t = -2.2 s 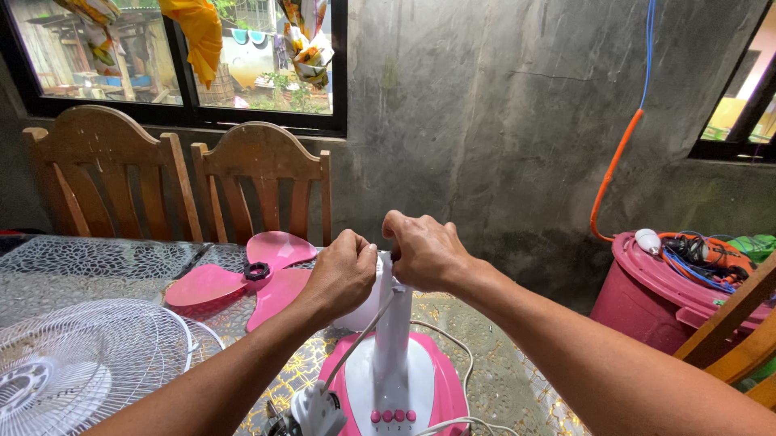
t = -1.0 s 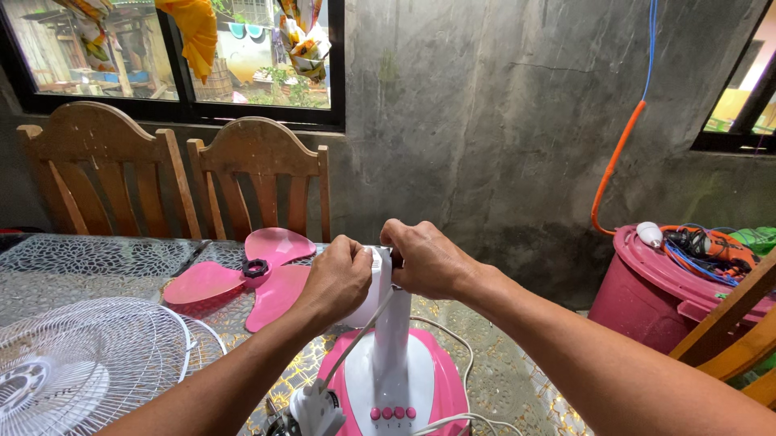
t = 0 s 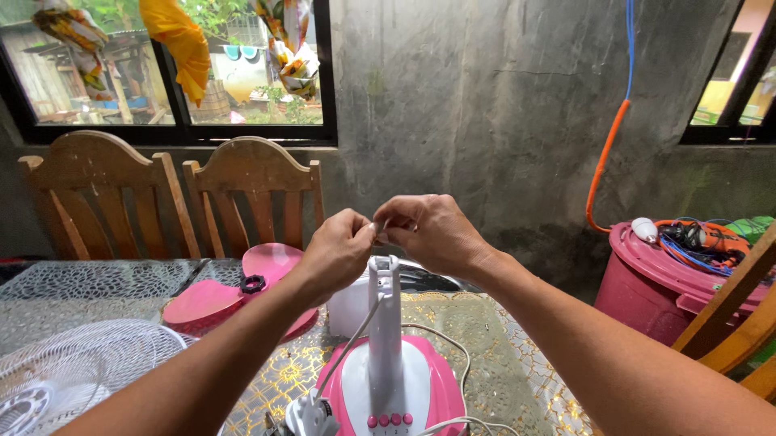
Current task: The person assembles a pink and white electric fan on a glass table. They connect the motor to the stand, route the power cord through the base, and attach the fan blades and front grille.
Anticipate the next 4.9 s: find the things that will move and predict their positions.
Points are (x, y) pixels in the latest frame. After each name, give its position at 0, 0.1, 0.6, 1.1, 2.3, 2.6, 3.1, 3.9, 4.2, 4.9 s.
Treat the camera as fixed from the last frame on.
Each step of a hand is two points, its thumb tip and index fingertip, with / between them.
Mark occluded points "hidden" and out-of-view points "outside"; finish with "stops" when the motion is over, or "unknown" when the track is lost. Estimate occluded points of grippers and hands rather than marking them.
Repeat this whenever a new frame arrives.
small metal pin: (380, 225) (384, 222) (392, 222) (375, 259) hidden hidden hidden hidden hidden (369, 227)
left hand: (371, 224)/(369, 237) (385, 211)/(389, 224) (385, 216)/(398, 226) (359, 244)/(361, 247) (342, 288)/(340, 281) (338, 289)/(337, 283) (332, 295)/(334, 289) (332, 294)/(334, 292) (333, 294)/(333, 292) (369, 222)/(374, 233)
right hand: (381, 234)/(377, 224) (385, 225)/(380, 217) (403, 221)/(399, 222) (383, 255)/(379, 252) (381, 280)/(380, 278) (387, 284)/(384, 284) (379, 276)/(382, 276) (386, 285)/(382, 281) (381, 276)/(381, 275) (374, 230)/(374, 228)

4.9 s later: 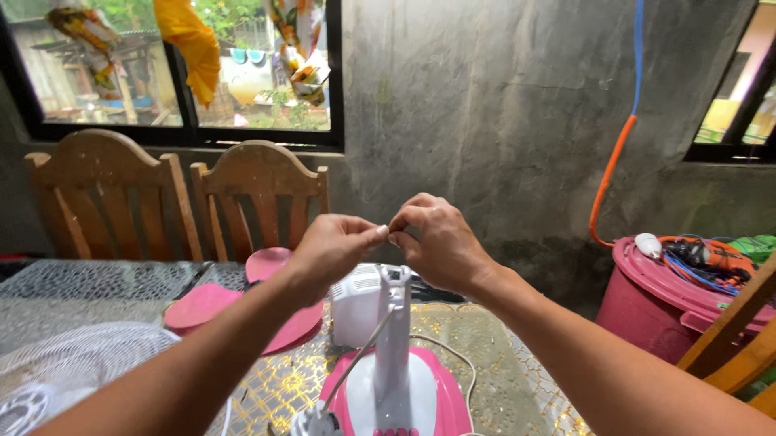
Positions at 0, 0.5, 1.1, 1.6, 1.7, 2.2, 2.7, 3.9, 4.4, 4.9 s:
small metal pin: (388, 233) (412, 230) (402, 268) hidden hidden hidden hidden hidden hidden (404, 202)
left hand: (389, 228)/(392, 239) (411, 221)/(407, 235) (392, 274)/(398, 272) (393, 291)/(388, 268) (391, 296)/(386, 272) (387, 306)/(381, 281) (389, 299)/(385, 280) (384, 291)/(380, 279) (388, 262)/(388, 262) (398, 207)/(404, 207)
right hand: (394, 236)/(394, 234) (420, 231)/(426, 212) (411, 290)/(423, 235) (410, 316)/(425, 257) (407, 318)/(424, 259) (396, 326)/(417, 265) (400, 324)/(420, 265) (401, 323)/(418, 267) (406, 299)/(421, 250) (410, 202)/(399, 189)

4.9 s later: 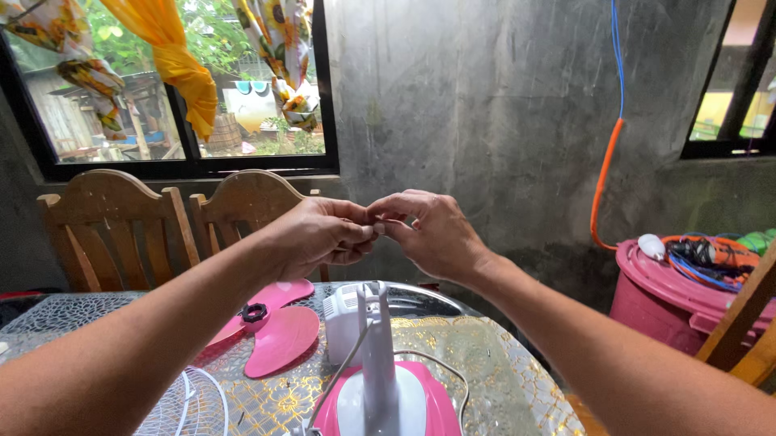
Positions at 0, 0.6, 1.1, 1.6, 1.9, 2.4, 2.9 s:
small metal pin: (375, 224) (372, 269) (370, 300) (376, 301) (376, 304) stops
left hand: (370, 229)/(377, 228) (359, 283)/(343, 227) (354, 345)/(328, 262) (345, 353)/(320, 276) (342, 356)/(320, 281) (337, 349)/(321, 288) (337, 353)/(326, 295)
right hand: (379, 224)/(369, 211) (365, 262)/(365, 256) (374, 299)/(372, 295) (376, 298)/(371, 294) (376, 301)/(370, 296) (377, 302)/(371, 299) (372, 309)/(372, 306)

